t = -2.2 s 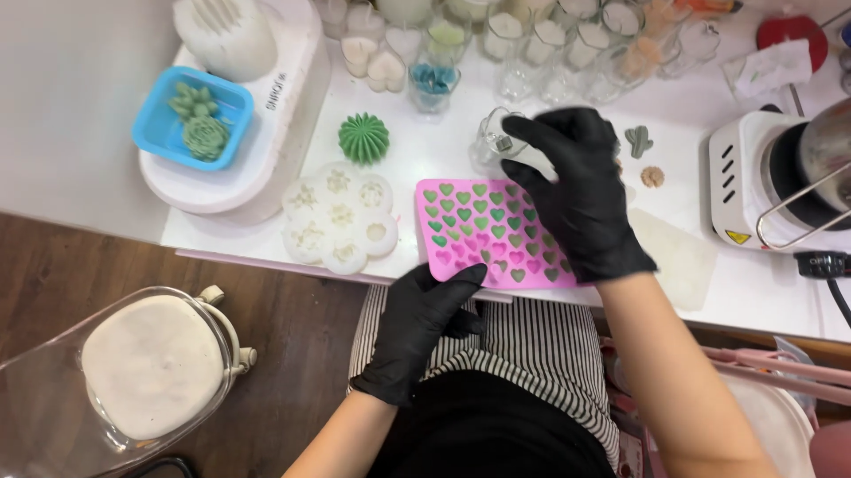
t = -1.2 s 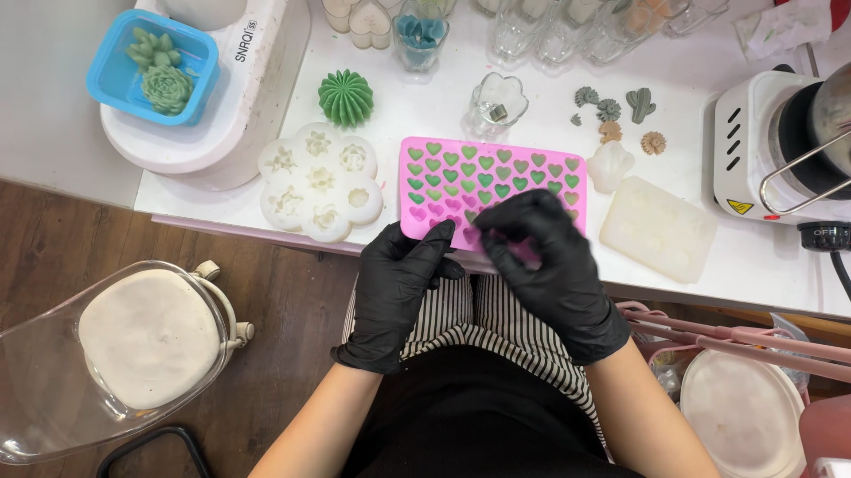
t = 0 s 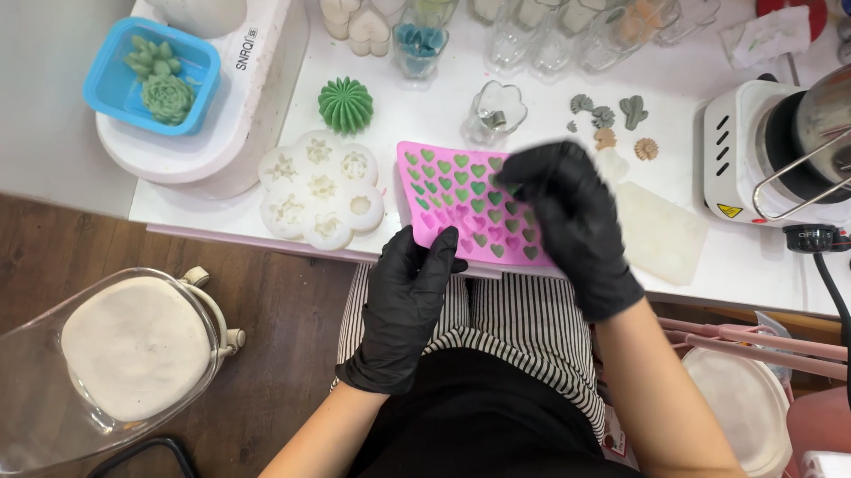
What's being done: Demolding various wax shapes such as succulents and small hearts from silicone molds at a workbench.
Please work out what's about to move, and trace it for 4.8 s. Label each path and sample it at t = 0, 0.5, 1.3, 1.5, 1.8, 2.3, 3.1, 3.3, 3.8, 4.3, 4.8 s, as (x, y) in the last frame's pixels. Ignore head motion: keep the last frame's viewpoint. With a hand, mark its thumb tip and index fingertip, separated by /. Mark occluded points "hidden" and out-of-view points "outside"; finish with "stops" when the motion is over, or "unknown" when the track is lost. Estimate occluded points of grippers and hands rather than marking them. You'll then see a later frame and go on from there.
pink silicone heart mold: (481, 206) (492, 196) (494, 186) (490, 190) (487, 191) (478, 204) (475, 212) (479, 218) (479, 199) (484, 198) (494, 193)
left hand: (453, 245)/(453, 227) (453, 242)/(451, 225) (475, 227)/(447, 211) (476, 226)/(459, 206) (476, 231)/(465, 212) (470, 248)/(462, 230) (463, 255)/(454, 238) (457, 245)/(445, 220) (450, 231)/(441, 212) (480, 240)/(456, 202) (463, 239)/(443, 200)
right hand: (539, 189)/(523, 159) (494, 243)/(471, 226) (486, 238)/(492, 192) (487, 238)/(492, 192) (489, 236)/(493, 192) (504, 227)/(487, 208) (510, 133)/(522, 77) (516, 150)/(510, 118) (474, 262)/(469, 240) (513, 242)/(515, 224) (478, 256)/(491, 220)

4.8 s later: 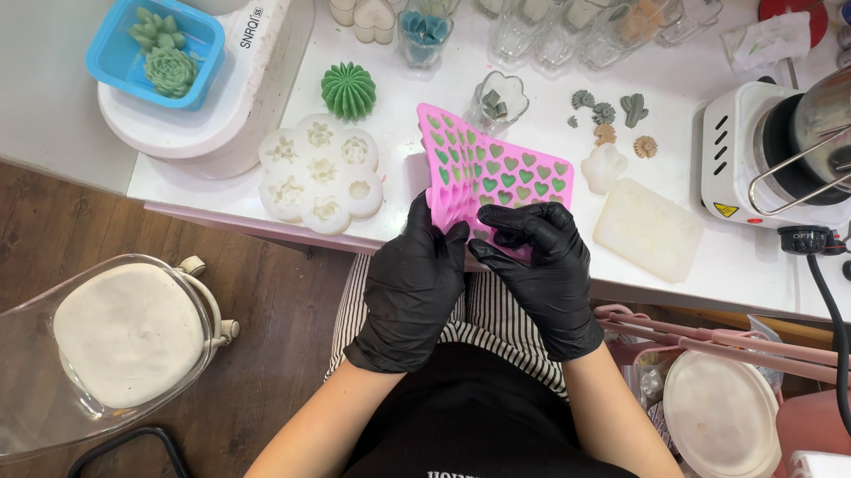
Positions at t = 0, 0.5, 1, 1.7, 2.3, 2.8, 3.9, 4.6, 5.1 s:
pink silicone heart mold: (492, 183) (479, 183) (484, 181) (484, 177) (481, 193) (479, 198) (470, 203) (478, 189) (472, 197)
left hand: (461, 229)/(441, 190) (487, 228)/(454, 191) (473, 220)/(465, 206) (494, 217)/(478, 190) (473, 230)/(465, 216) (461, 227)/(454, 207) (457, 272)/(432, 236) (502, 253)/(503, 250) (483, 270)/(484, 273)
right hand: (476, 247)/(489, 210) (512, 235)/(517, 215) (485, 240)/(501, 201) (523, 223)/(520, 202) (533, 220)/(519, 206) (532, 119)/(538, 68) (625, 239)/(589, 227) (553, 252)/(554, 231) (503, 271)/(504, 233)

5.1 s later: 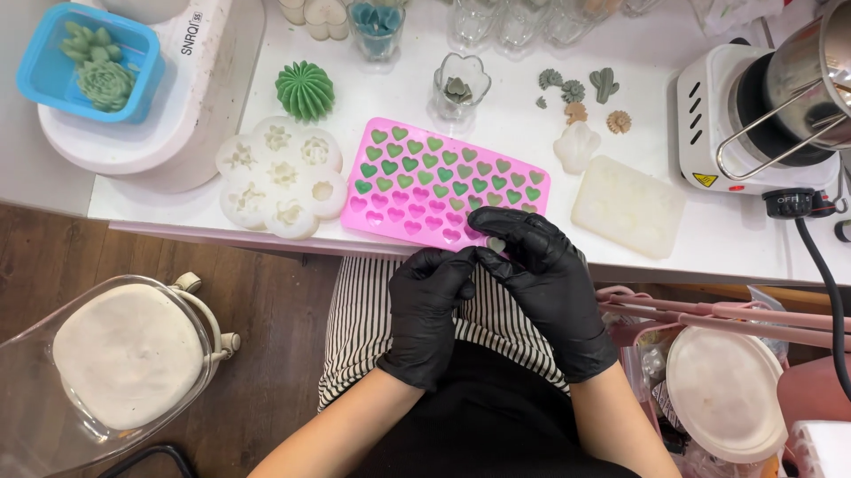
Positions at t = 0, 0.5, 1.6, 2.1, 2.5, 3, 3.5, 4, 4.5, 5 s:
grey-green wax heart: (496, 244) (543, 154) hidden hidden hidden hidden hidden hidden hidden hidden
grey-green wax heart: hidden (505, 244) (505, 244) (517, 237) (531, 230) hidden hidden hidden hidden hidden
left hand: (465, 260)/(467, 263) (470, 261)/(471, 267) (485, 250)/(473, 239) (488, 244)/(469, 240) (495, 241)/(477, 236) (470, 276)/(453, 270) (462, 246)/(465, 258) (457, 256)/(464, 266) (487, 280)/(489, 280) (481, 274)/(483, 273)
right hand: (483, 259)/(480, 220) (514, 160)/(519, 124) (550, 244)/(515, 222) (499, 250)/(509, 207) (516, 241)/(516, 207) (482, 104)/(487, 52) (526, 238)/(501, 233) (534, 249)/(514, 233) (499, 270)/(499, 236) (490, 276)/(502, 231)

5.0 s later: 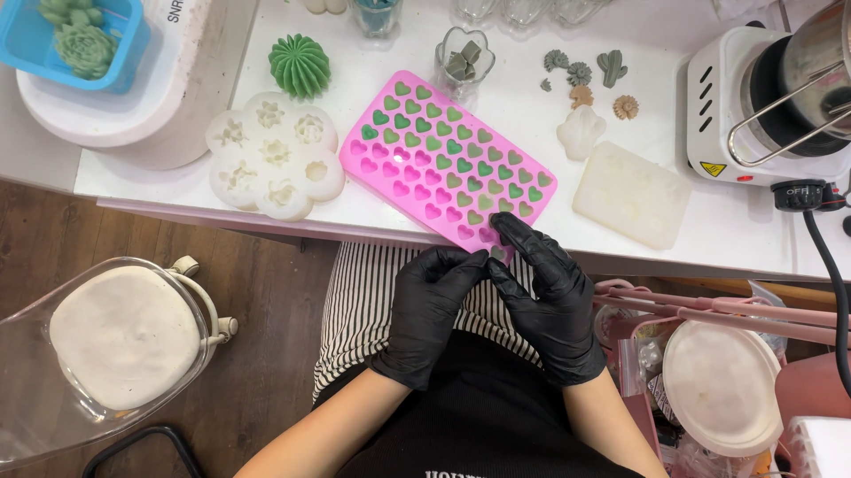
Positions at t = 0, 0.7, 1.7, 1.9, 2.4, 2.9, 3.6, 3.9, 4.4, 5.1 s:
pink silicone heart mold: (449, 163) (448, 161) (440, 174) (440, 180) (437, 180) (430, 171) (435, 171) (436, 173) (435, 175) (467, 194)
grey-green wax heart: (499, 254) (514, 236) (499, 258) hidden hidden hidden hidden hidden hidden hidden
left hand: (479, 264)/(481, 262) (486, 257)/(486, 261) (468, 256)/(466, 266) (469, 259)/(468, 264) (448, 259)/(445, 256) (444, 249)/(436, 247) (451, 259)/(447, 253) (470, 264)/(462, 252) (467, 267)/(464, 259) (486, 251)/(488, 230)
right hand: (488, 265)/(502, 219) (495, 255)/(504, 214) (487, 270)/(493, 232) (512, 247)/(501, 231) (507, 94)/(506, 35) (482, 281)/(470, 254) (598, 239)/(575, 222) (562, 255)/(551, 241) (535, 259)/(516, 258) (546, 253)/(542, 246)

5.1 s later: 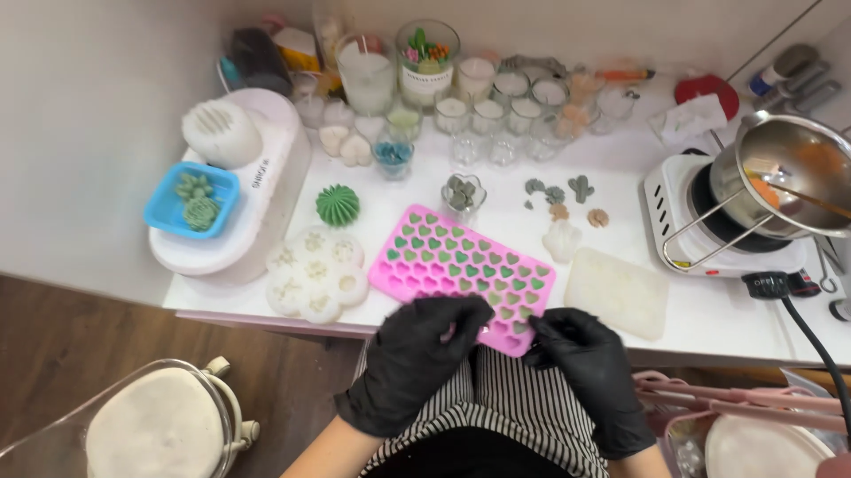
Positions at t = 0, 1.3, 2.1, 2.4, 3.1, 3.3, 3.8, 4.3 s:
pink silicone heart mold: (463, 278) (478, 255) (472, 244) (468, 238) (455, 242) (453, 241) (450, 250) (445, 249)
flower-shaped glass with grey wax hearts: (463, 195) (463, 195) (424, 174) (395, 178) stops
flower-shaped glass for green wax hearts: (465, 149) (465, 149) (465, 149) (458, 123) (434, 151) stops
bright green wax heart: (370, 230) (370, 230) (370, 230) (370, 230) (370, 230) (400, 239) (455, 192) (430, 160)
left hand: (478, 324)/(479, 306) (416, 272)/(400, 262) (418, 264)/(398, 259) (417, 265)/(392, 269) (403, 280)/(398, 281) (405, 279)/(400, 273) (403, 287)/(393, 282) (387, 269)/(381, 257)
right hand: (539, 327)/(535, 321) (522, 286)/(521, 256) (437, 159)/(439, 151) (457, 139)/(451, 120) (414, 266)/(403, 236) (414, 275)/(404, 236) (438, 200)/(437, 171) (447, 203)/(438, 188)

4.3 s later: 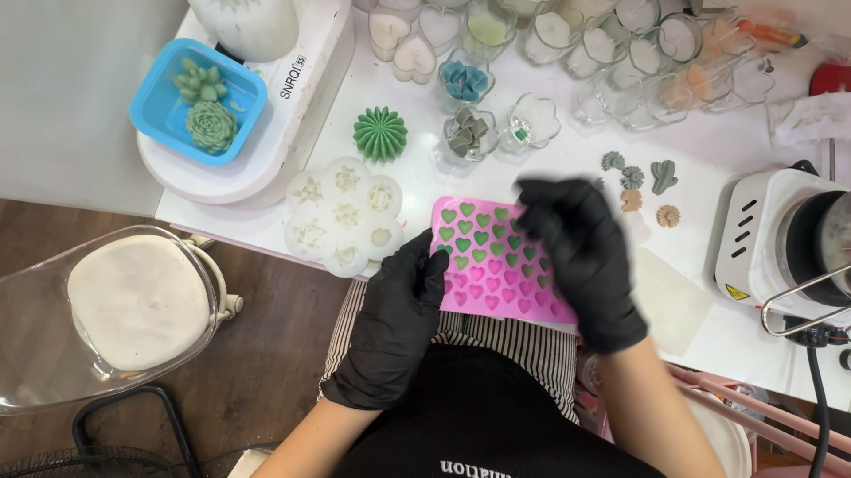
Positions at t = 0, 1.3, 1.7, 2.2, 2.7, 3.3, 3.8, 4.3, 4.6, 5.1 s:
pink silicone heart mold: (513, 262) (544, 257) (544, 255) (544, 260) (550, 250) (541, 246) (526, 245) (536, 257) (546, 258) (544, 252)
bright green wax heart: hidden hidden (486, 257) (505, 258) (522, 246) (517, 247) (582, 136) (531, 118) stops
left hand: (443, 265)/(435, 241) (473, 269)/(462, 251) (475, 267)/(467, 251) (481, 268)/(477, 251) (492, 256)/(482, 240) (489, 245)/(473, 231) (464, 245)/(445, 217) (450, 269)/(452, 220) (452, 269)/(464, 221) (488, 259)/(470, 250)
right hand: (538, 215)/(534, 193) (487, 259)/(485, 226) (479, 272)/(486, 219) (483, 271)/(487, 215) (501, 257)/(510, 229) (507, 251)/(513, 230) (551, 147)/(573, 114) (493, 270)/(476, 250) (488, 276)/(462, 252) (537, 244)/(540, 211)

